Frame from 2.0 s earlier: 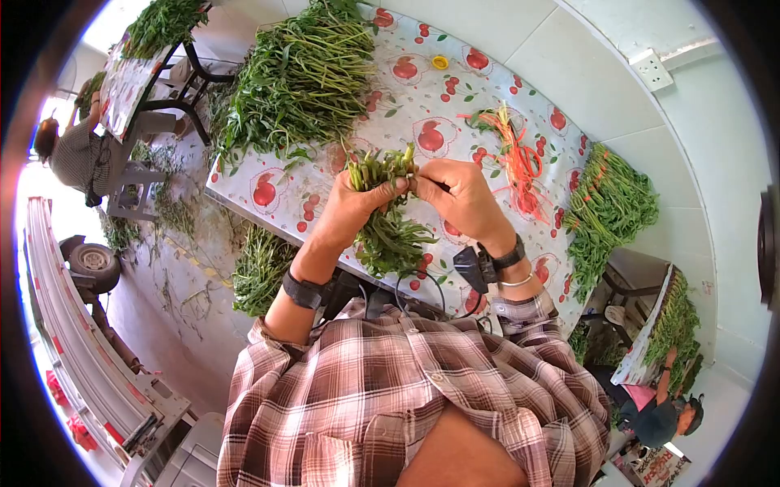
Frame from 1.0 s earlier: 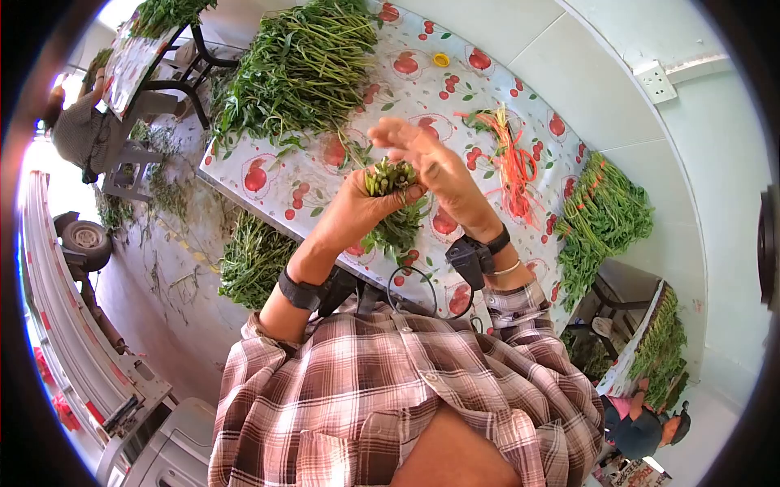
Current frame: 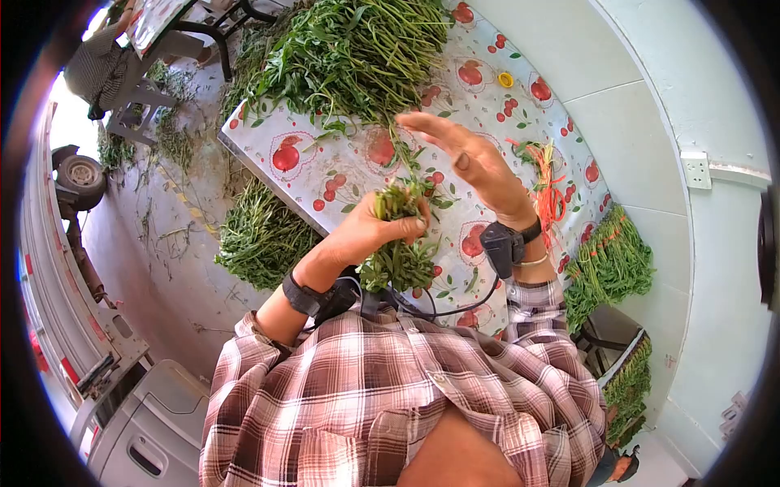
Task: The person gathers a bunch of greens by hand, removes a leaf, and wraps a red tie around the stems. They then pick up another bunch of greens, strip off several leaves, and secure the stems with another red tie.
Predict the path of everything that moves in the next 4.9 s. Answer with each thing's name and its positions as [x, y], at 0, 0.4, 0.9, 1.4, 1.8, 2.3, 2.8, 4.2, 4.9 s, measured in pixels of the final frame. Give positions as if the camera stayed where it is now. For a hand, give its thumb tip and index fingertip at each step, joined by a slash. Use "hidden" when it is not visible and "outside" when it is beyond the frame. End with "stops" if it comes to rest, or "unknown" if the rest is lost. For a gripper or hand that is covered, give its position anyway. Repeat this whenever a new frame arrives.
bunch of leafy greens: [399, 239] [381, 226] [321, 215] [361, 209] [381, 219] [377, 220] [367, 210] [383, 216] [389, 232]
left hand: [425, 222]/[425, 220] [399, 206]/[401, 206] [312, 171]/[315, 174] [366, 172]/[371, 162] [397, 194]/[399, 172] [390, 190]/[394, 181] [370, 172]/[372, 169] [375, 163]/[384, 155] [390, 193]/[391, 179]
right hand: [438, 166]/[410, 123] [396, 129]/[377, 112] [354, 126]/[359, 115] [417, 145]/[405, 143] [397, 189]/[388, 181] [390, 193]/[381, 188] [384, 210]/[380, 193] [418, 200]/[419, 200] [433, 187]/[424, 198]

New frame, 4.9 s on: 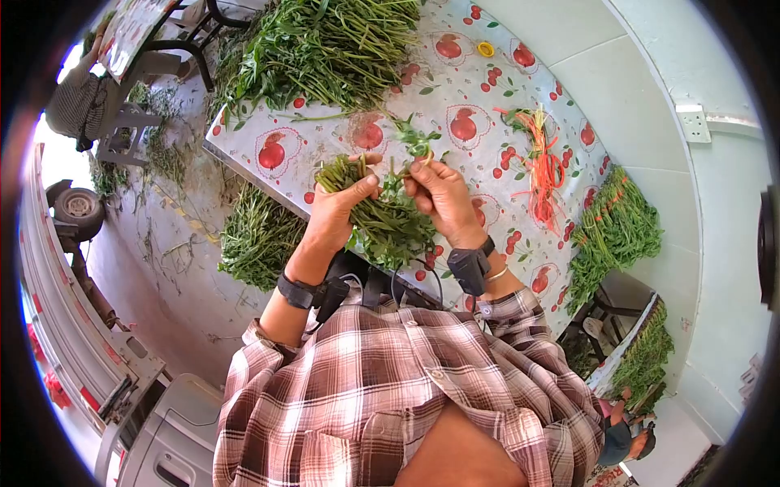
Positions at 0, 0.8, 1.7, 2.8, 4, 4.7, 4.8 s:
bunch of leafy greens: [378, 214] [377, 213] [352, 208] [422, 226] [358, 197] [333, 191] [329, 191]
left hand: [373, 174]/[374, 160] [382, 183]/[386, 186] [351, 175]/[353, 176] [397, 173]/[404, 161] [354, 164]/[354, 171] unknown
right hand: [418, 163]/[411, 176] [411, 147]/[402, 138] [413, 151]/[416, 151] [485, 239]/[484, 231] [381, 102]/[382, 102] [320, 104]/[331, 94] [323, 103]/[333, 95]

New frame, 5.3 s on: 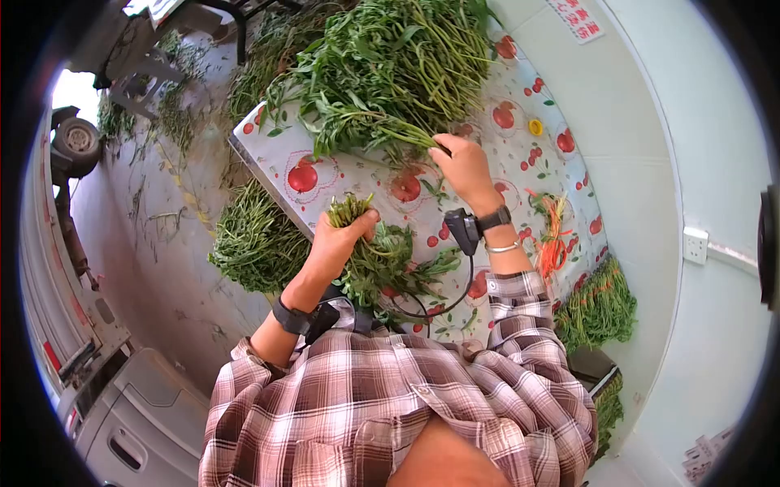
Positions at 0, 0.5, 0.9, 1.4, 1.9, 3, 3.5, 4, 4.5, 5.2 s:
bunch of leafy greens: [372, 251] [442, 243] [470, 267] [469, 269] [473, 275] [474, 269] [468, 271] [473, 266] [467, 263] [474, 267]
left hand: [373, 213]/[375, 215] [464, 222]/[473, 209] [487, 253]/[494, 238] [486, 245]/[490, 238] [486, 259]/[488, 246] [487, 244]/[489, 234] [484, 246]/[487, 235] [488, 245]/[493, 234] [479, 237]/[484, 225] [487, 244]/[490, 231]
right hand: [432, 151]/[435, 143] [476, 236]/[477, 224] [506, 261]/[514, 236] [508, 263]/[509, 256] [507, 255]/[507, 241] [506, 244]/[502, 239] [487, 253]/[483, 242] [492, 247]/[491, 219] [493, 246]/[490, 222] [502, 244]/[491, 224]

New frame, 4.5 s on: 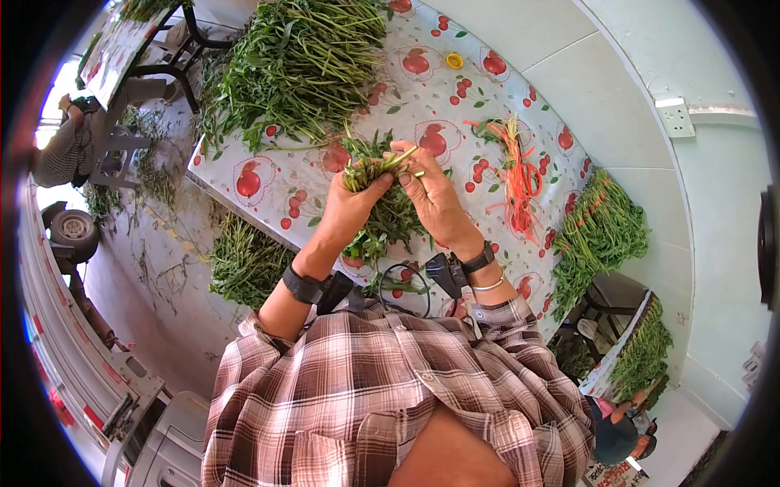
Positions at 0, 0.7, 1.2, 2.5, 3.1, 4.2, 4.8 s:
bunch of leafy greens: [385, 205] [389, 205] [389, 205] [384, 203] [391, 218] [393, 240] [392, 249]
left hand: [389, 175]/[393, 163] [394, 177]/[397, 164] [393, 176]/[400, 162] [390, 172]/[392, 146] [400, 204]/[405, 192] [414, 224]/[414, 211] [417, 248]/[428, 200]
right hand: [401, 177]/[391, 156] [407, 171]/[389, 157] [411, 162]/[394, 162] [390, 171]/[383, 157] [382, 191]/[372, 156] [381, 230]/[352, 159] [372, 274]/[334, 201]

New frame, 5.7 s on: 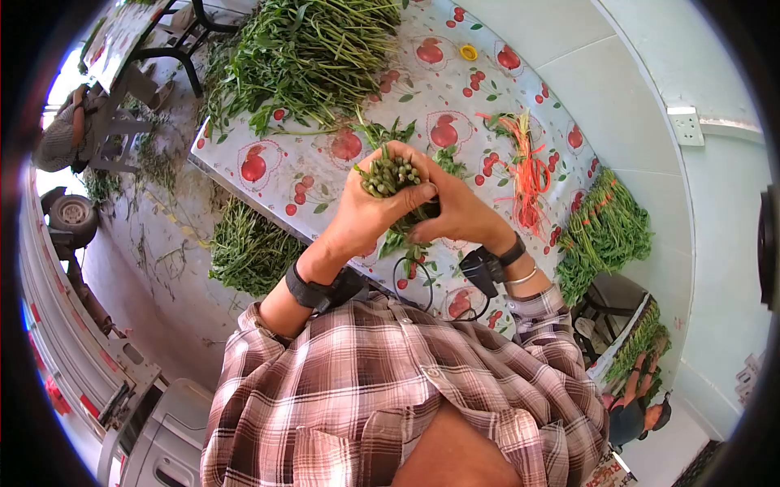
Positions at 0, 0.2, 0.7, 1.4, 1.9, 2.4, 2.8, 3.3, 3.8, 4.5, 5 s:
bunch of leafy greens: [397, 197] [399, 192] [404, 187] [410, 197] [403, 209] [406, 209] [406, 212] [407, 214] [408, 212] [405, 213] [406, 219]
left hand: [433, 190]/[422, 172] [434, 180]/[421, 159] [428, 187]/[407, 154] [433, 214]/[418, 163] [429, 210]/[418, 204] [429, 206]/[422, 181] [429, 205]/[419, 179] [413, 212]/[418, 174] [428, 199]/[424, 184] [430, 219]/[429, 203] [436, 230]/[440, 185]
right hand: [409, 235]/[393, 148] [393, 228]/[394, 146] [404, 212]/[405, 169] [401, 229]/[393, 190] [406, 236]/[398, 180] [418, 191]/[421, 180] [416, 187]/[424, 180] [417, 191]/[419, 181] [422, 192]/[425, 184] [395, 251]/[391, 152] [382, 274]/[353, 173]

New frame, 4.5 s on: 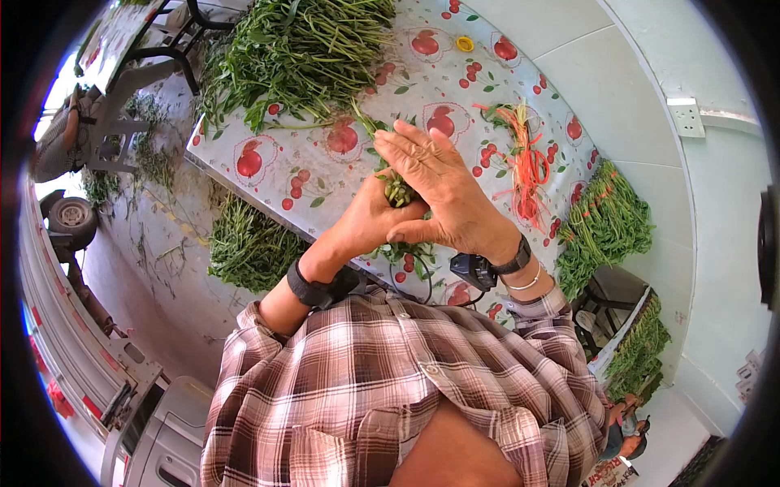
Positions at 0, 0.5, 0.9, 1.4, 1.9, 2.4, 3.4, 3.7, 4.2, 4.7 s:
bunch of leafy greens: [400, 205] [401, 210] [402, 215] [389, 195] [382, 208] [380, 225] [308, 214] [340, 198] [358, 201] [376, 220]
left hand: [425, 210]/[424, 194] [432, 222]/[435, 176] [434, 213]/[436, 164] [413, 174]/[413, 159] [403, 199]/[395, 194] [408, 229]/[400, 217] [303, 190]/[301, 190] [330, 162]/[333, 146] [362, 169]/[363, 165] [382, 195]/[383, 184]
right hand: [389, 243]/[384, 142] [376, 267]/[345, 164] [377, 260]/[344, 159] [381, 229]/[371, 179] [401, 223]/[379, 180] [379, 185]/[376, 185] [380, 136]/[388, 134] [380, 158]/[382, 154] [373, 189]/[372, 183] [347, 209]/[324, 147]

